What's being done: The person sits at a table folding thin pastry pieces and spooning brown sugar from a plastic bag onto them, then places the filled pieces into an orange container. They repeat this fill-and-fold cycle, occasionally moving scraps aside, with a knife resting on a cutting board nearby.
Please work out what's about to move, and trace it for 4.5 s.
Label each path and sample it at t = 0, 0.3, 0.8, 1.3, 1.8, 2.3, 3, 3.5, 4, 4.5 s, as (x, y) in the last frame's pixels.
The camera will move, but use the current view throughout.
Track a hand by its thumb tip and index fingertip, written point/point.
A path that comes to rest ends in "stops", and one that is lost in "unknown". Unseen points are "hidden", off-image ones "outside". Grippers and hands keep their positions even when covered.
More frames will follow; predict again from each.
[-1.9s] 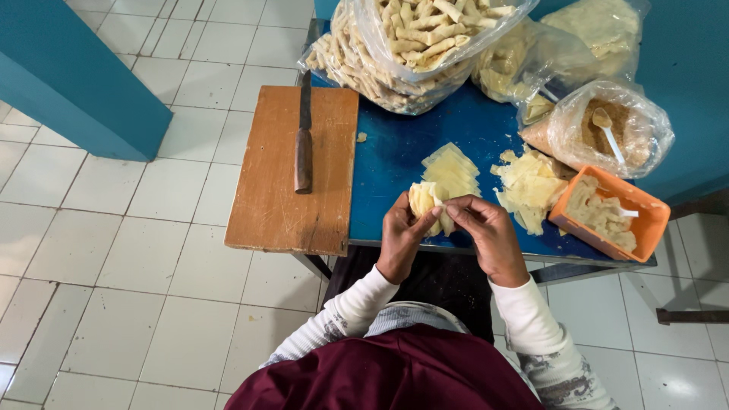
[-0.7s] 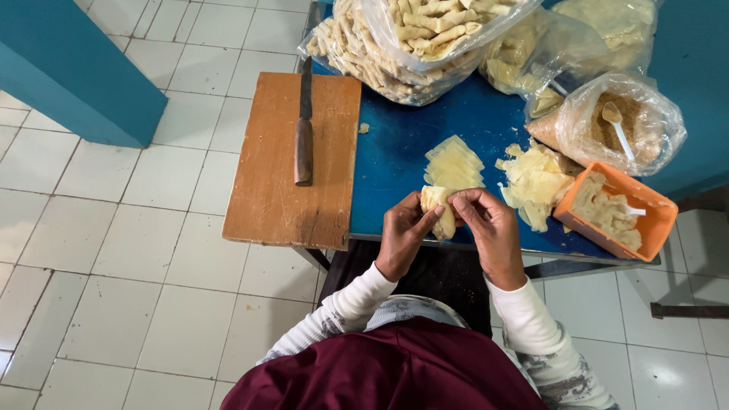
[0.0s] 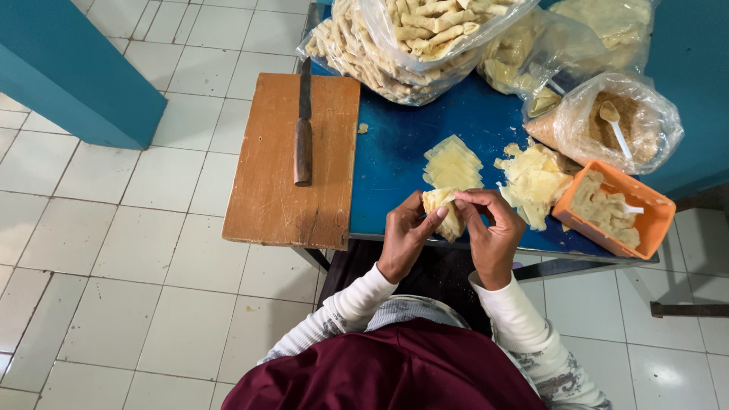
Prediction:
stack of thin pastry sheets: (443, 210) (440, 210) (433, 206) (395, 197) (403, 190) (424, 186) (429, 196) (395, 187) (403, 192) (422, 208)
thin pastry sheet: hidden (462, 202) (472, 197) (454, 190) (458, 191) hidden hidden hidden hidden hidden
thin pastry sheet: hidden hidden hidden hidden hidden hidden (445, 191) (451, 200) (451, 207) hidden
left hand: (444, 210)/(442, 208) (433, 198)/(432, 208) (419, 196)/(425, 201) (374, 190)/(386, 190) (383, 190)/(394, 177) (420, 191)/(424, 183) (437, 200)/(430, 186) (393, 188)/(391, 176) (404, 192)/(399, 182) (419, 198)/(422, 194)
right hand: (458, 198)/(460, 194) (475, 193)/(476, 188) (485, 198)/(496, 170) (469, 185)/(465, 180) (450, 218)/(445, 209) (434, 192)/(444, 184) (455, 200)/(452, 197) (476, 199)/(474, 199) (447, 229)/(446, 214) (460, 200)/(460, 198)

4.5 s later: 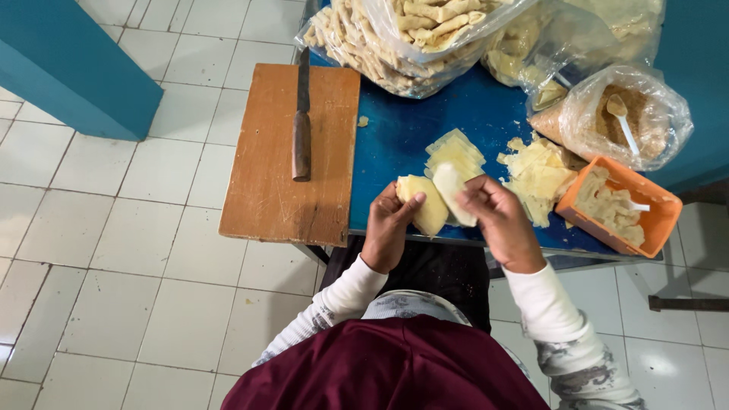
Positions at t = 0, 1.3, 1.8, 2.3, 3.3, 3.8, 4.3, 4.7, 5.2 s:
stack of thin pastry sheets: (423, 203) (444, 246) (442, 250) (437, 231) (433, 202) (433, 203) (353, 191) (333, 195) (321, 197)
thin pastry sheet: (453, 191) (457, 209) (452, 209) (459, 212) hidden hidden hidden hidden hidden
left hand: (420, 193)/(422, 188) (454, 243)/(460, 213) (451, 248)/(457, 214) (440, 223)/(441, 205) (437, 201)/(433, 193) (438, 206)/(433, 202) (344, 196)/(331, 174) (316, 205)/(319, 178) (444, 251)/(451, 219)
right hand: (461, 195)/(461, 193) (471, 202)/(466, 189) (475, 175)/(479, 173) (535, 161)/(524, 151) (455, 203)/(449, 204) (456, 208)/(454, 206) (477, 208)/(474, 203) (457, 237)/(451, 228) (455, 243)/(457, 231)

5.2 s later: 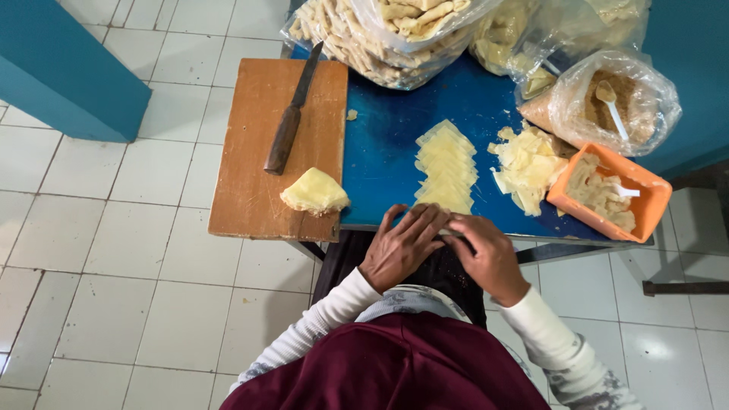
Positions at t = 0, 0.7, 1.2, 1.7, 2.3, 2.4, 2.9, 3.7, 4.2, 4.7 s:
left hand: (438, 243)/(444, 211) (436, 245)/(441, 214) (437, 245)/(442, 215) (437, 245)/(441, 215) (436, 244)/(440, 214) (436, 244)/(440, 213) (434, 237)/(433, 207) (442, 242)/(430, 217) stops
right hand: (449, 235)/(450, 223) (552, 212)/(569, 200) (558, 214)/(579, 207) (556, 213)/(570, 202) (565, 209)/(576, 189) (550, 213)/(554, 188) (482, 212)/(450, 197) (490, 206)/(448, 186) (477, 195)/(438, 175) (461, 170)/(455, 181)

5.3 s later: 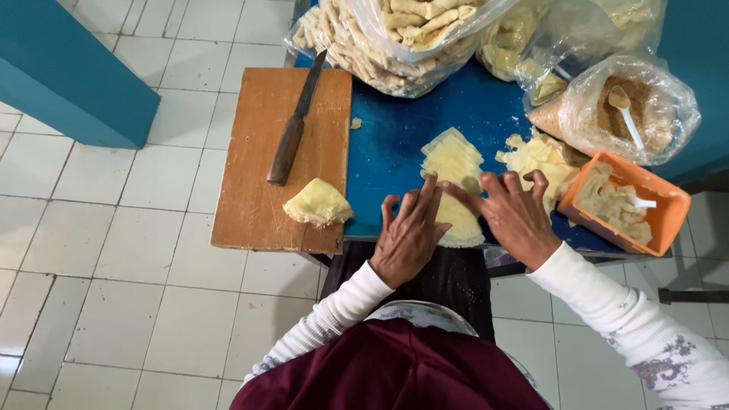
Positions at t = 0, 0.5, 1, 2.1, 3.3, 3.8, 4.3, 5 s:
left hand: (448, 230)/(438, 187) (450, 222)/(437, 184) (451, 216)/(438, 185) (449, 211)/(434, 188) (445, 200)/(433, 167) (446, 199)/(435, 167) (449, 191)/(439, 160) (445, 187)/(436, 163)
right hand: (493, 194)/(445, 182) (498, 178)/(455, 159) (496, 180)/(449, 164) (578, 225)/(591, 218) (496, 173)/(445, 158) (499, 138)/(458, 120) (494, 146)/(458, 127) (586, 121)/(567, 113)

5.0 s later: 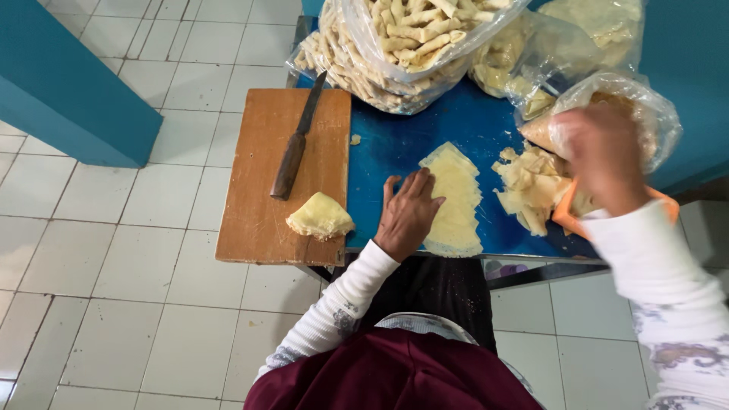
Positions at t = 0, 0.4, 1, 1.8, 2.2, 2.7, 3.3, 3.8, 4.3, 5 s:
white plastic sugar spoon: (611, 124) (610, 123) (620, 154) (626, 137) (507, 198) (466, 236) (470, 240) (542, 201) (590, 135) (590, 135)
left hand: (442, 200)/(434, 177) (435, 222)/(425, 204) (434, 240)/(419, 232) (432, 239)/(428, 234) (428, 242)/(424, 226) (438, 240)/(433, 221) (440, 261)/(439, 227) (442, 253)/(441, 228) (440, 244)/(439, 224) (442, 253)/(442, 226)
right hand: (576, 134)/(557, 127) (630, 132)/(634, 125) (642, 161)/(640, 162) (654, 150)/(649, 147) (537, 210)/(528, 201) (486, 242)/(484, 236) (495, 244)/(489, 238) (570, 216)/(570, 215) (507, 246)/(504, 239) (459, 257)/(471, 237)

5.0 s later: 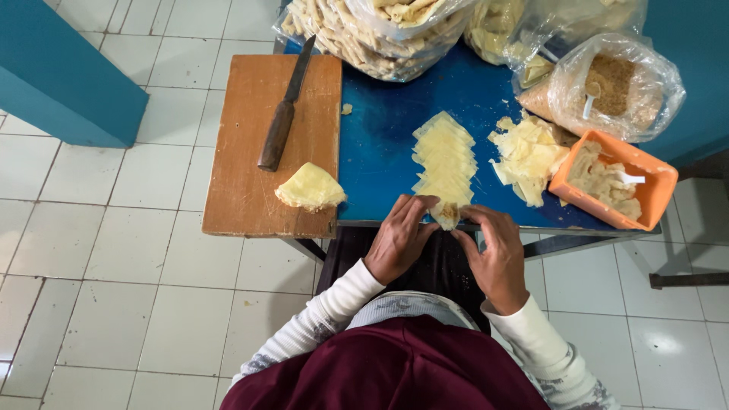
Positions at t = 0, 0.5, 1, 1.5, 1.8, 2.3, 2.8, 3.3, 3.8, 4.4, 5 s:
white plastic sugar spoon: (589, 101) (589, 101) (589, 101) (589, 101) (589, 101) (589, 101) (589, 101) (589, 101) (589, 101) (597, 94) (604, 88)
thin pastry wrapper: (447, 214) (447, 211) (446, 206) (445, 204) (446, 198) (443, 196) (449, 180) (484, 77) hidden hidden hidden
left hand: (436, 227)/(436, 199) (438, 223)/(442, 213) (434, 210)/(442, 207) (441, 208)/(439, 204) (441, 199)/(438, 197) (436, 222)/(436, 202) (442, 235)/(442, 203) stops
right hand: (453, 231)/(465, 211) (458, 216)/(460, 207) (455, 208)/(450, 200) (452, 210)/(454, 204) (451, 205)/(454, 197) (459, 211)/(451, 191) (454, 183)/(446, 143) (494, 67)/(503, 32) (636, 47)/(626, 47) (561, 117)/(574, 113) (623, 100)/(620, 100)

